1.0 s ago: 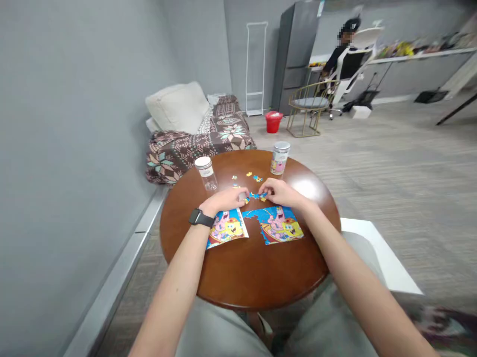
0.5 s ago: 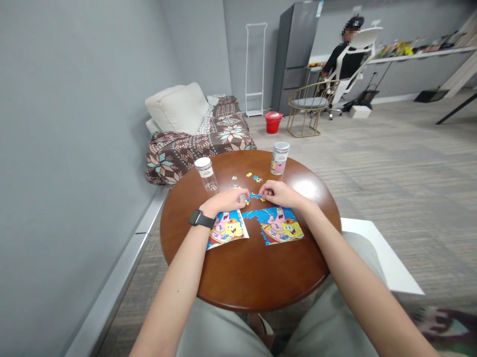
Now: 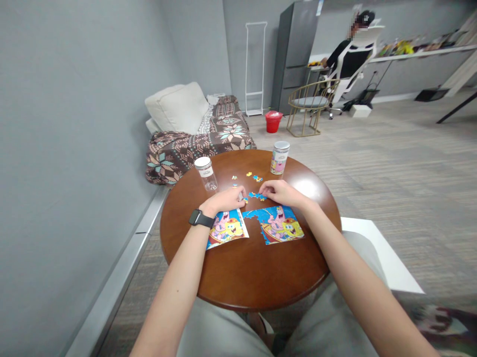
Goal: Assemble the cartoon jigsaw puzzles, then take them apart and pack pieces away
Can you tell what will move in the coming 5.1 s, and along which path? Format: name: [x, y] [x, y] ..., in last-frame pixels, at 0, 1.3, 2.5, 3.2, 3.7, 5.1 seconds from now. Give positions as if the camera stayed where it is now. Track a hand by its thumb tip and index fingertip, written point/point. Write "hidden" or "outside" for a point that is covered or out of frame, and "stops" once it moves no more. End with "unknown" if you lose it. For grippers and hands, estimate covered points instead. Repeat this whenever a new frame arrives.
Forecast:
blue and yellow puzzle piece: [245, 200] [243, 198] hidden hidden hidden [238, 231]
blue puzzle piece: [262, 198] [262, 196] [278, 188] [279, 188] [277, 188] hidden
left hand: [243, 203]/[245, 199] [239, 199]/[240, 199] [233, 190]/[235, 188] [234, 191]/[234, 188] [234, 191]/[234, 188] [234, 236]/[230, 238]
right hand: [264, 194]/[260, 195] [263, 200]/[259, 193] [281, 188]/[274, 185] [282, 191]/[274, 187] [276, 189]/[275, 187] [255, 197]/[253, 199]

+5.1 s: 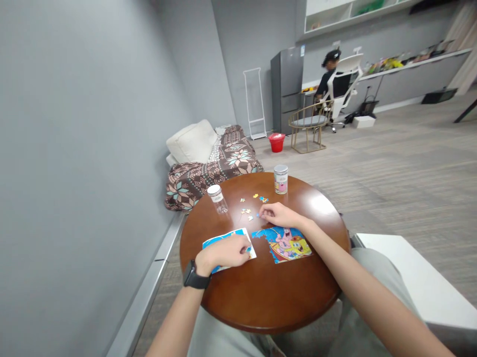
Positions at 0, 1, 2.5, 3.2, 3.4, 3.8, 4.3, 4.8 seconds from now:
blue and yellow puzzle piece: [248, 250] [248, 253] [257, 244] stops
left hand: [245, 255]/[241, 257] [249, 256]/[239, 264] [257, 245]/[259, 244] [257, 245]/[256, 242] stops
right hand: [262, 217]/[261, 219] [263, 216]/[263, 219] [261, 227]/[257, 230] [261, 235]/[254, 236] [260, 230]/[254, 230] [264, 220]/[260, 224] [263, 220]/[261, 223] [269, 214]/[268, 211]

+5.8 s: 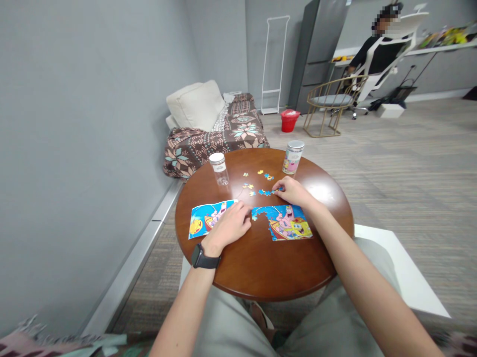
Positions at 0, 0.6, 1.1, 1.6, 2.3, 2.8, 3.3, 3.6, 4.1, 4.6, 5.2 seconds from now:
right hand: [275, 192]/[272, 191] [276, 193]/[273, 192] [279, 190]/[272, 190] [288, 177]/[280, 178] [281, 190]/[272, 186] [281, 191]/[273, 188] [285, 193]/[273, 190] [284, 191]/[277, 189] [282, 191]/[276, 190] [281, 189]/[279, 187] [278, 190]/[273, 189]

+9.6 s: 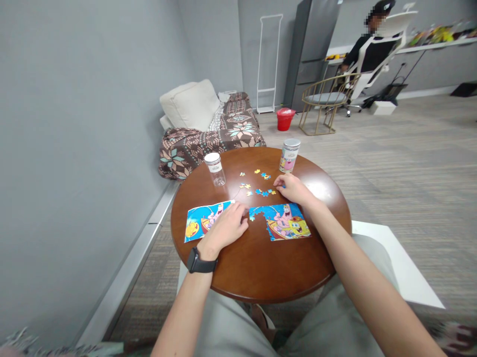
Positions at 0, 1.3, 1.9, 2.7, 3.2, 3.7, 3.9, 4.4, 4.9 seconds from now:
blue puzzle piece: [265, 193] [264, 198] [256, 211] [256, 213] stops
right hand: [279, 187]/[274, 187] [265, 200]/[265, 198] [258, 212]/[255, 214] unknown

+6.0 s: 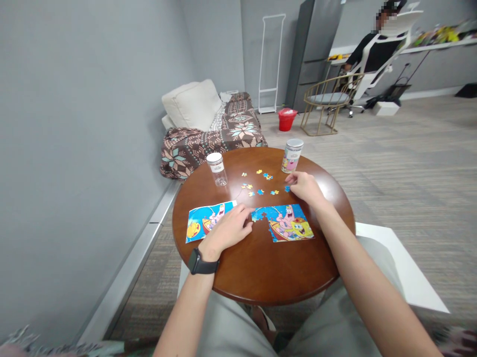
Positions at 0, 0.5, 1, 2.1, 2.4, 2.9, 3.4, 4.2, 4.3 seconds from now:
blue puzzle piece: [288, 188] [285, 189] [284, 189] [263, 214] stops
left hand: [248, 223]/[254, 216] [248, 223]/[255, 217] [248, 223]/[254, 217] [249, 223]/[256, 216] [250, 223]/[258, 217] [255, 225]/[264, 221] stops
right hand: [294, 188]/[285, 184] [292, 189]/[285, 185] [284, 194]/[279, 190] [263, 215]/[262, 214] [263, 209]/[261, 211] [266, 212]/[264, 216] [268, 211]/[264, 215] [265, 210]/[281, 215] [265, 210]/[281, 215]

